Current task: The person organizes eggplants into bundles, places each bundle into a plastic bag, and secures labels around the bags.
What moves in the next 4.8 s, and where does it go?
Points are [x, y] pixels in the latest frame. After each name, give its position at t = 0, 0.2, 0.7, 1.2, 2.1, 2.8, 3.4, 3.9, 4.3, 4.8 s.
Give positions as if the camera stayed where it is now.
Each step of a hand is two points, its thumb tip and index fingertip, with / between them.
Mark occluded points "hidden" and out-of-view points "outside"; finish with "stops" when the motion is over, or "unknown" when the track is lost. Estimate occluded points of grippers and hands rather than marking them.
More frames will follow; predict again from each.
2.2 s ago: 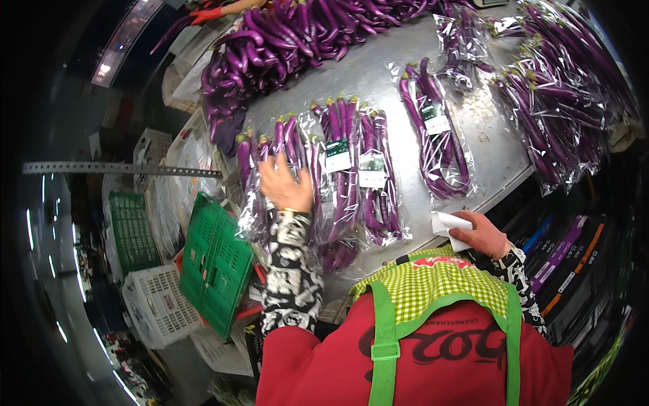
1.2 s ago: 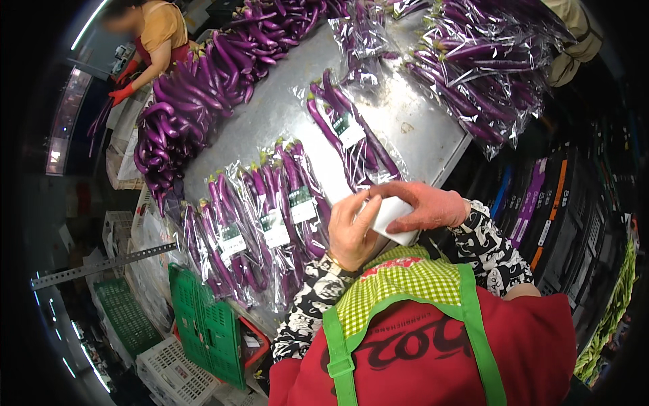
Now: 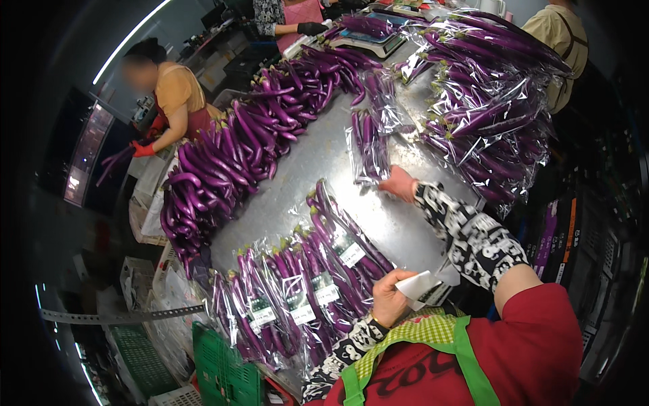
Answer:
strip of label stickers: [418, 286] [425, 285] [421, 281] [423, 284] [429, 301] [440, 306] [407, 301] [418, 297] [447, 319] [416, 287]
bag of eggplants with dark stems: [369, 147] [391, 199] [395, 239] stops
bag of eggplants with green stems: [472, 173] [472, 173] [472, 173] [472, 173] [472, 173] [452, 197] [401, 237] [386, 240] [395, 231] [371, 235]
left hand: [415, 281]/[415, 276] [416, 281]/[416, 276] [414, 274]/[414, 272] [418, 275]/[418, 270] [417, 311]/[407, 309] [425, 315]/[425, 310] [407, 296]/[403, 299] [417, 295]/[415, 294] [443, 321]/[439, 321] [406, 287]/[409, 284]
right hand: [379, 186]/[388, 183] [417, 246]/[421, 221] [432, 289]/[424, 264] [432, 279]/[427, 265] [398, 228]/[407, 194] [452, 201]/[453, 190] [402, 240]/[400, 226] [384, 268]/[396, 213] [397, 225]/[391, 205] [417, 253]/[410, 241]

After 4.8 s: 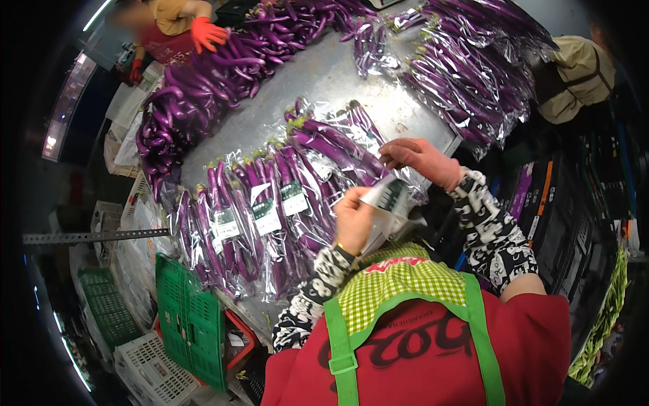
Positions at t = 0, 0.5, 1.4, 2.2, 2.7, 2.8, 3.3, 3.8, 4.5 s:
strip of label stickers: [387, 200] [379, 205] [382, 236] [456, 234] [524, 212] [513, 194] [504, 177] [531, 176] [535, 147]
left hand: [377, 199]/[380, 196] [370, 195]/[368, 202] [371, 244]/[360, 249] [390, 223]/[377, 226] [448, 223]/[448, 183] [459, 224]/[452, 172] [459, 158]/[460, 145] [459, 177]/[468, 193] [505, 165]/[487, 111]
right hand: [390, 158]/[382, 153] [383, 195]/[376, 181] [338, 145]/[344, 124] [495, 227]/[484, 225] [524, 196]/[520, 195] [536, 192]/[527, 192] [525, 189]/[518, 190] [577, 168]/[569, 158] [559, 144]/[537, 136]

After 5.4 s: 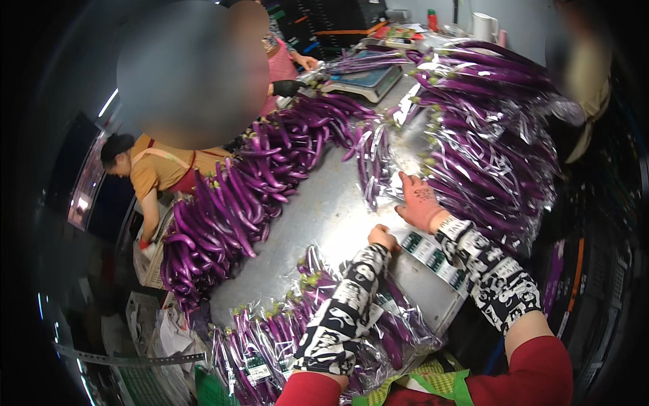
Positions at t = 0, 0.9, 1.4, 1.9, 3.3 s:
strip of label stickers: [431, 256] [427, 291] stops
bag of eggplants with dark stems: hidden hidden [384, 279] [384, 279] [370, 321]
bag of eggplants with green stems: [377, 313] [377, 313] [357, 317] [357, 321] [323, 379]
clear bag of eggplants: [375, 162] [429, 240] [413, 265] stops
left hand: [394, 240]/[389, 231] [408, 234]/[395, 216] [329, 329]/[325, 323] [340, 322]/[345, 322] [314, 384]/[341, 359]
right hand: [401, 209]/[406, 175] [486, 278]/[468, 257] [372, 322]/[390, 284] [339, 312]/[347, 272] [374, 327]/[384, 317]

